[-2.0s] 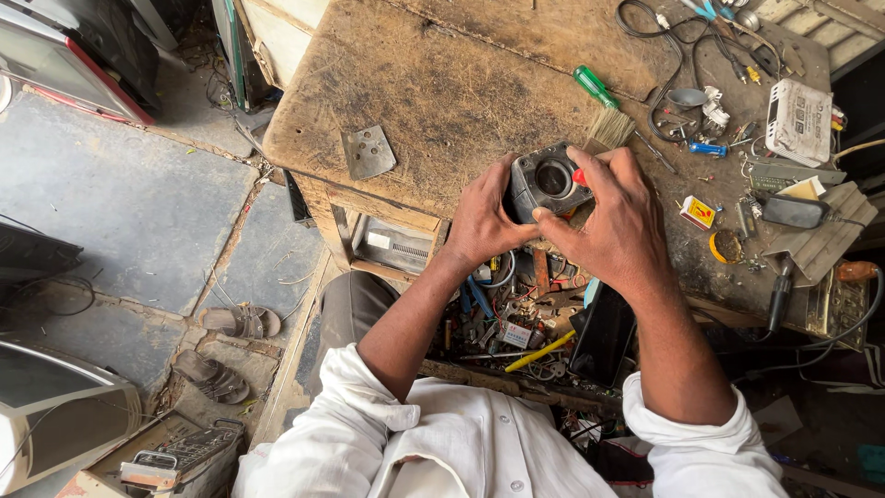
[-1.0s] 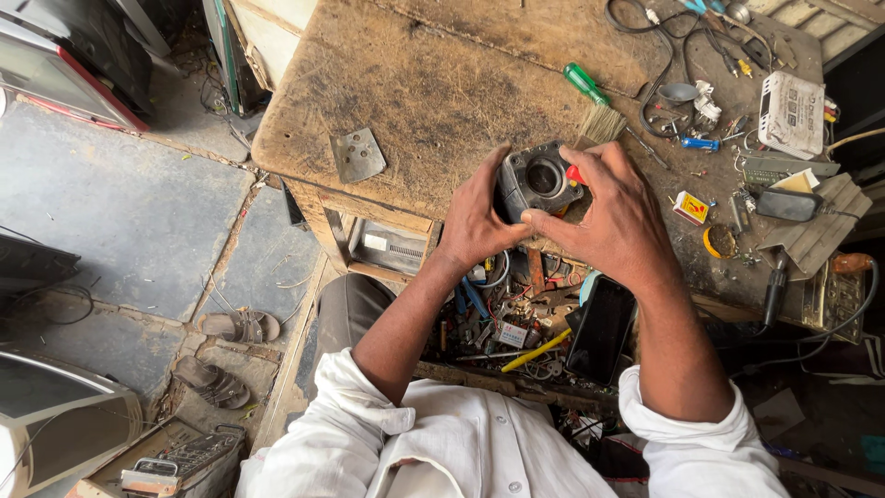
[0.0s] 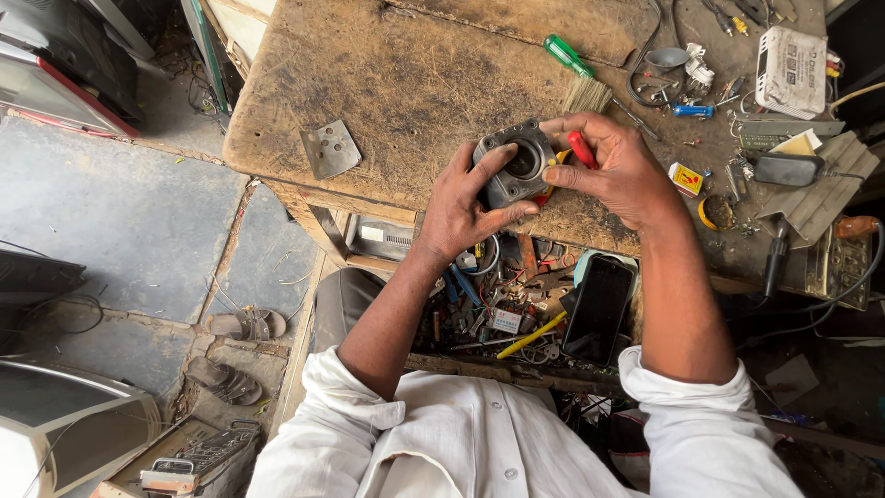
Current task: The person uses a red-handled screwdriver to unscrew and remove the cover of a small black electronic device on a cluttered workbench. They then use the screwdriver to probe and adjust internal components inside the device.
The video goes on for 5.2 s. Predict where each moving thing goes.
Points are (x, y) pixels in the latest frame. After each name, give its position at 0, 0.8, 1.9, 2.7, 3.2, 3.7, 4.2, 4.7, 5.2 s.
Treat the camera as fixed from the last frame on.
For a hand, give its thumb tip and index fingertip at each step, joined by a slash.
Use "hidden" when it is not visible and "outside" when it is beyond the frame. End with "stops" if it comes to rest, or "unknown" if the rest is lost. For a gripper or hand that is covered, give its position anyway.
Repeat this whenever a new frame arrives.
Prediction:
red-handled screwdriver: (581, 149) (661, 176) (607, 167) (590, 182) (582, 165) (585, 169) (626, 135) (598, 146) (593, 147)
right hand: (547, 174)/(544, 132) (651, 177)/(648, 163) (582, 164)/(587, 160) (561, 180)/(563, 166) (559, 175)/(568, 164) (561, 178)/(564, 162) (608, 138)/(627, 96) (590, 152)/(616, 111) (584, 153)/(608, 113)

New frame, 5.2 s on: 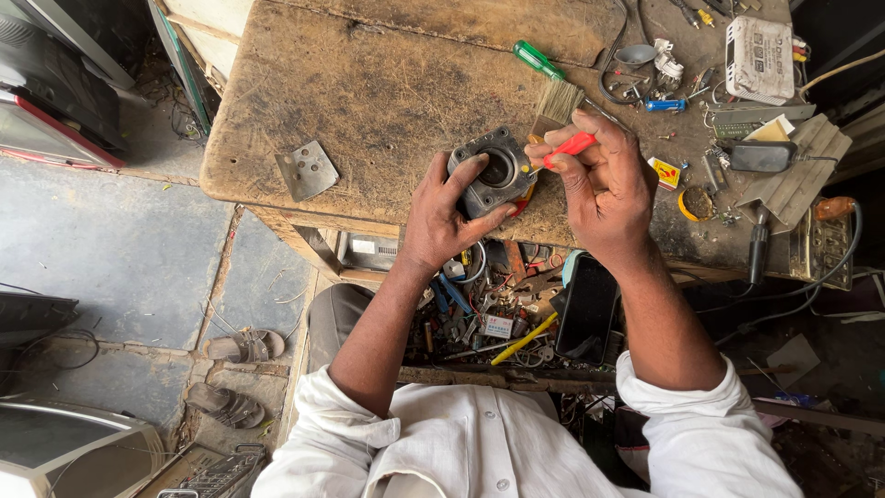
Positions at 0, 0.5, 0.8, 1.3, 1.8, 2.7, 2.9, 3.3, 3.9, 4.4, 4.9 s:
red-handled screwdriver: (567, 149) (566, 145) (567, 137) (569, 143) (580, 154) (573, 146) (573, 154) (569, 150) (672, 159) (639, 188) (621, 179)
right hand: (559, 155)/(578, 115) (551, 153)/(575, 110) (550, 153)/(580, 97) (556, 159)/(587, 107) (549, 153)/(574, 110) (548, 159)/(574, 105) (544, 155)/(572, 104) (544, 162)/(569, 97) (654, 151)/(673, 126) (616, 186)/(631, 187) (593, 174)/(598, 167)

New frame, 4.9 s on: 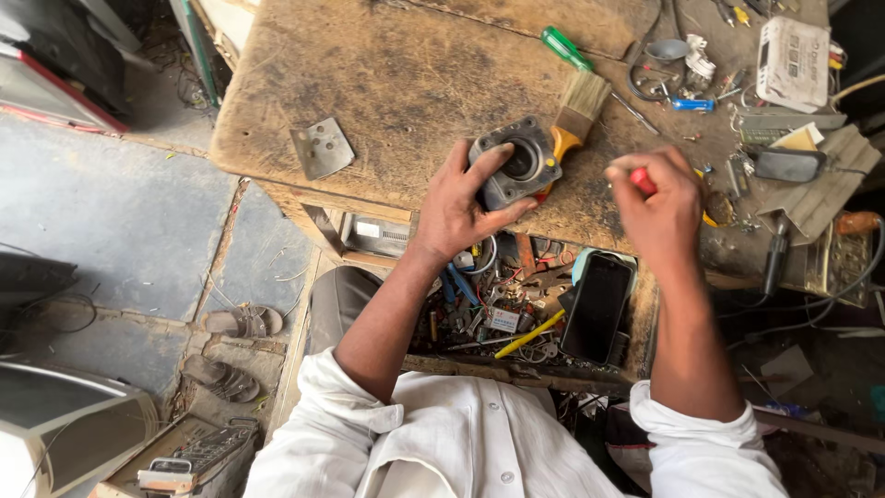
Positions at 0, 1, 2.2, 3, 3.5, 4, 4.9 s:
red-handled screwdriver: (642, 180) (549, 186) (544, 205) (573, 169) (563, 173) (561, 172) (546, 165)
right hand: (613, 172)/(619, 165) (526, 198)/(526, 182) (531, 204)/(520, 188) (562, 175)/(589, 125) (553, 181)/(575, 133) (549, 178)/(570, 133) (531, 179)/(549, 123)

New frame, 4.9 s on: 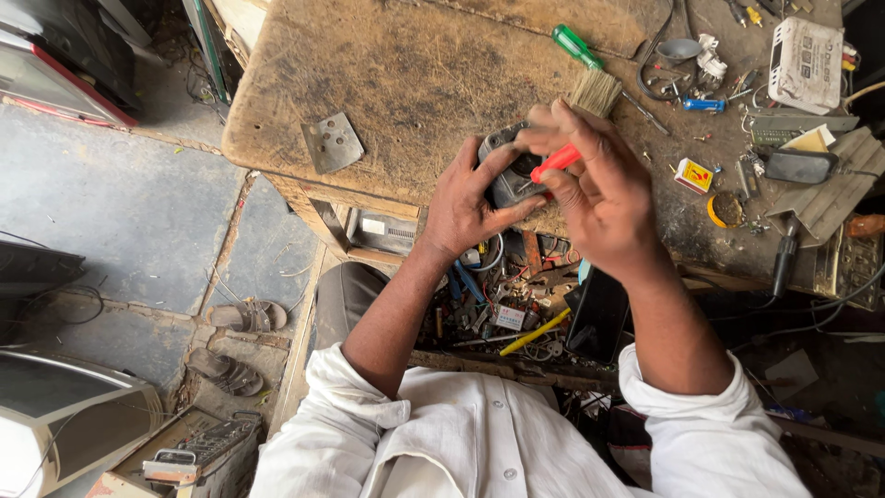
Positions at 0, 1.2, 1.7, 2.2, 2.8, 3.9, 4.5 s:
small black square device with round opening: (514, 165) (517, 159) (508, 159) (508, 162) (516, 158) (480, 163) (481, 154)
red-handled screwdriver: (556, 162) (552, 172) (719, 142) (652, 177) (614, 171) (579, 223) (576, 222)
left hand: (539, 207)/(516, 143) (537, 207)/(518, 142) (524, 205)/(503, 143) (525, 207)/(502, 143) (532, 209)/(506, 138) (516, 189)/(513, 135) (509, 196)/(523, 152)
right hand: (541, 176)/(560, 120) (524, 180)/(543, 137) (691, 135)/(706, 109) (645, 176)/(644, 169) (588, 162)/(585, 158) (558, 204)/(560, 203) (555, 206)/(557, 204)

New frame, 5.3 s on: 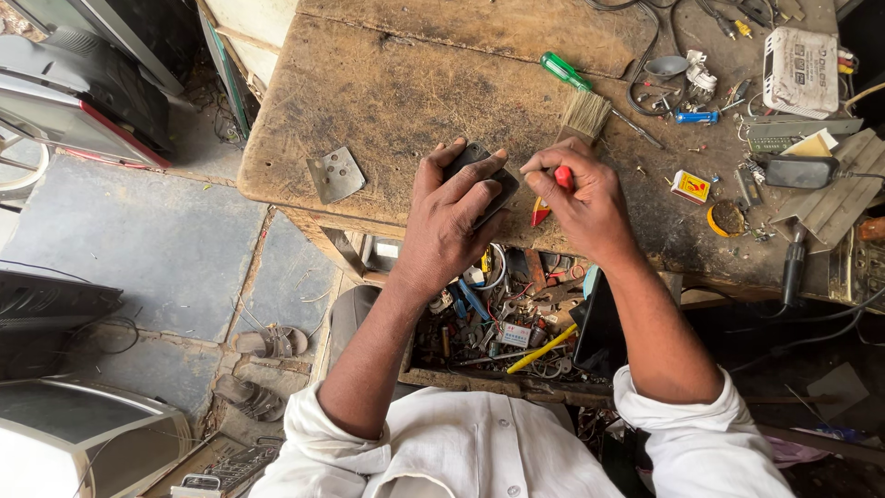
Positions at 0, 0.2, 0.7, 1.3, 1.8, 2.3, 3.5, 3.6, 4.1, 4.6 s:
red-handled screwdriver: (563, 177) (569, 173) (618, 181) (610, 152) (555, 154) (529, 160) (532, 145) (535, 158) (520, 144) (539, 146)
right hand: (529, 178)/(528, 173) (536, 172)/(537, 167) (611, 187)/(617, 175) (593, 156)/(624, 113) (537, 165)/(554, 123) (515, 172)/(517, 128) (516, 167)/(524, 118) (511, 171)/(517, 124) (502, 159)/(506, 117) (515, 167)/(524, 118)

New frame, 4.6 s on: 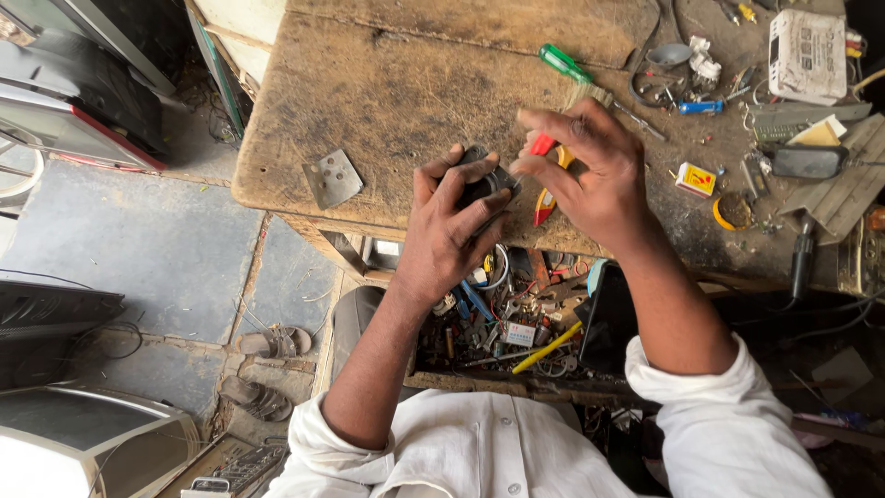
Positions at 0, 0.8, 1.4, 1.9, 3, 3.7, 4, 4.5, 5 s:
red-handled screwdriver: (541, 145) (528, 156) (656, 170) (624, 173) (511, 138) (500, 143) (500, 142) (498, 145) (559, 173)
left hand: (501, 226)/(509, 192) (500, 225)/(504, 192) (498, 222)/(496, 192) (510, 219)/(506, 186) (522, 218)/(490, 170) (522, 217)/(479, 163) (521, 218)/(480, 165) (522, 217)/(479, 162) (516, 199)/(469, 154)
right hand: (516, 167)/(525, 117) (512, 176)/(513, 118) (629, 165)/(635, 159) (610, 170)/(612, 166) (510, 144)/(494, 134) (502, 144)/(488, 138) (503, 146)/(489, 138) (502, 147)/(492, 136) (539, 167)/(543, 158)

